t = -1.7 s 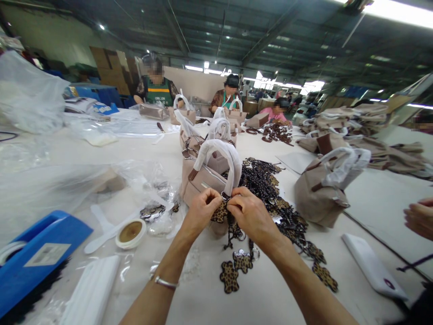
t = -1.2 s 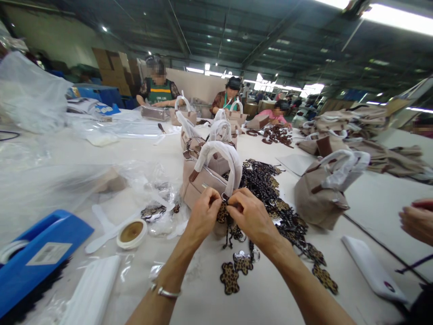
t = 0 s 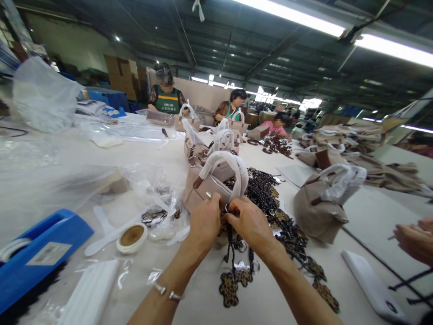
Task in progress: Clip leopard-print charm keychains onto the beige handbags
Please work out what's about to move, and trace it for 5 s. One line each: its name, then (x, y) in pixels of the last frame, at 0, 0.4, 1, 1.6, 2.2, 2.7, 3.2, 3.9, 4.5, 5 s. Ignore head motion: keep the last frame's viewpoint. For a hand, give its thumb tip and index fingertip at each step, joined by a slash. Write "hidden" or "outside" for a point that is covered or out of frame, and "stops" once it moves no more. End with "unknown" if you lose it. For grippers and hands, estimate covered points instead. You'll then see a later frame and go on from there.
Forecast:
leopard-print charm keychain: (226, 223) (227, 226) (230, 228) (227, 218) (225, 220) (231, 220) (230, 215) (226, 219) (221, 232) (221, 234)
left hand: (216, 208)/(221, 205) (224, 209)/(227, 198) (227, 208)/(230, 205) (223, 194)/(226, 196) (227, 196)/(233, 200) (232, 202)/(235, 202) (240, 221)/(243, 225) (228, 211)/(223, 211) (229, 211)/(229, 213) (229, 212)/(230, 213)
right hand: (230, 214)/(230, 214) (233, 207)/(232, 214) (233, 206)/(231, 209) (244, 204)/(237, 198) (238, 199)/(233, 200) (244, 198)/(242, 202) (250, 202)/(252, 206) (244, 207)/(244, 205) (233, 214)/(234, 214) (234, 213)/(238, 217)

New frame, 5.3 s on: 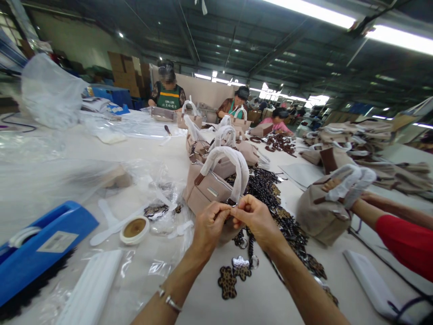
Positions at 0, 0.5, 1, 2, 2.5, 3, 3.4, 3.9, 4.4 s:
beige handbag with white-wrapped handles: (214, 191) (217, 197) (212, 206) (178, 157) stops
leopard-print charm keychain: (229, 215) (229, 212) (168, 155) stops
beige handbag with white-wrapped handles: (324, 210) (324, 210) (324, 210) (324, 210) (324, 210) (219, 206) (203, 206) (203, 211) (217, 206)
left hand: (229, 209)/(232, 212) (222, 208)/(226, 201) (181, 202)/(187, 202) (192, 201)/(196, 204) (189, 202)/(190, 201) (203, 211)/(198, 196) (208, 215)/(199, 194) (188, 205)/(189, 193) (197, 187)/(210, 178)
right hand: (230, 208)/(241, 210) (248, 203)/(254, 193) (225, 201)/(235, 208) (178, 162)/(182, 151) (218, 271)/(221, 278) (228, 240)/(237, 208) (204, 249)/(216, 215) (229, 261)/(224, 236) (242, 260)/(237, 252)

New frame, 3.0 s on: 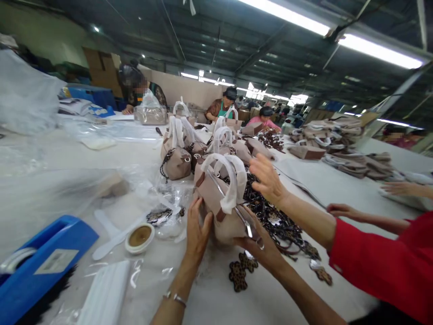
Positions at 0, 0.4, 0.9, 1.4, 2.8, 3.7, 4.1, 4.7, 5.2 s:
beige handbag with white-wrapped handles: (223, 206) (212, 208) (214, 213) (225, 207) (219, 204) stops
left hand: (210, 212)/(204, 198) (219, 215)/(206, 196) (196, 207)/(195, 196) (204, 189)/(214, 179) (193, 252)/(202, 242) (192, 244)/(193, 245) (223, 283)/(227, 275) (263, 276)/(260, 291) (216, 235)/(216, 233)
right hand: (238, 237)/(243, 206) (215, 248)/(224, 214) (238, 256)/(231, 234) (249, 255)/(244, 247) (208, 251)/(206, 248) outside outside (267, 271)/(259, 270) (272, 193)/(268, 197)

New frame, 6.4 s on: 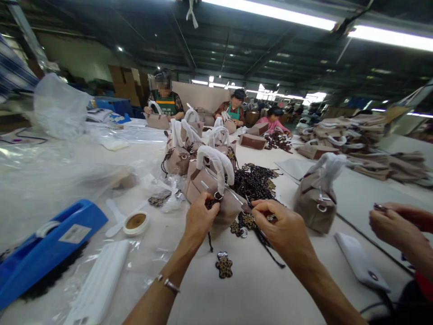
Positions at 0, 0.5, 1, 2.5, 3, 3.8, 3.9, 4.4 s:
beige handbag with white-wrapped handles: (213, 193) (203, 187) stops
leopard-print charm keychain: (212, 205) (211, 213) (212, 213) (218, 217) (214, 212) (209, 209) (210, 209) (216, 213)
left hand: (216, 204)/(215, 203) (216, 206)/(216, 202) (213, 204)/(215, 202) (217, 208)/(220, 208) (213, 200)/(213, 204) (202, 190)/(202, 192) (206, 190)/(209, 189) (213, 196)/(220, 196)
right hand: (255, 211)/(254, 217) (229, 207)/(225, 214) (224, 203)/(222, 211) (226, 205)/(221, 207) (226, 206)/(221, 206) (227, 197)/(222, 193) stops

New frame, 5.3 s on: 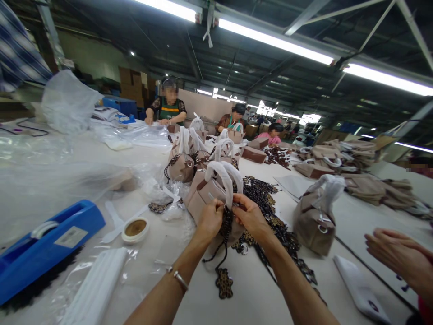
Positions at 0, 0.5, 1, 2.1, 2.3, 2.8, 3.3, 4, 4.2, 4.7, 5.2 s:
leopard-print charm keychain: (226, 224) (230, 226) (230, 224) (226, 225) (225, 227) (224, 226) (232, 227) (225, 232) stops
left hand: (222, 206)/(224, 210) (225, 205)/(229, 206) (225, 208)/(228, 196) (223, 208)/(227, 194) (220, 210)/(226, 197) (220, 209)/(225, 203) (239, 222)/(242, 228) (227, 213)/(226, 214) stops
right hand: (232, 208)/(227, 199) (233, 206)/(230, 203) (236, 208)/(228, 206) (233, 208)/(229, 206) (234, 208)/(231, 208) (235, 209)/(236, 212) (248, 206)/(247, 209) (234, 214)/(232, 212) (229, 215)/(228, 211) (229, 216)/(227, 217) (226, 216)/(225, 218)

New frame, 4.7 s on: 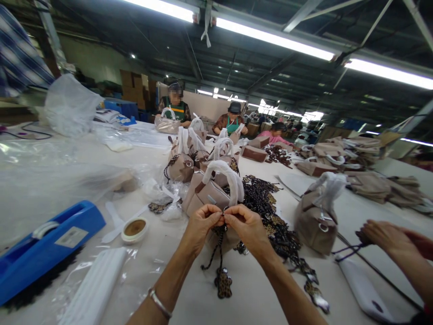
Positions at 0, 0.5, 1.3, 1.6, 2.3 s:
left hand: (224, 213)/(220, 214) (225, 215)/(223, 214) (222, 214)/(220, 214) (223, 216)/(221, 217) (225, 217)/(230, 225)
right hand: (226, 215)/(225, 216) (224, 215)/(223, 218) (226, 216)/(222, 218) (226, 218)/(222, 221) (226, 219)/(230, 226)

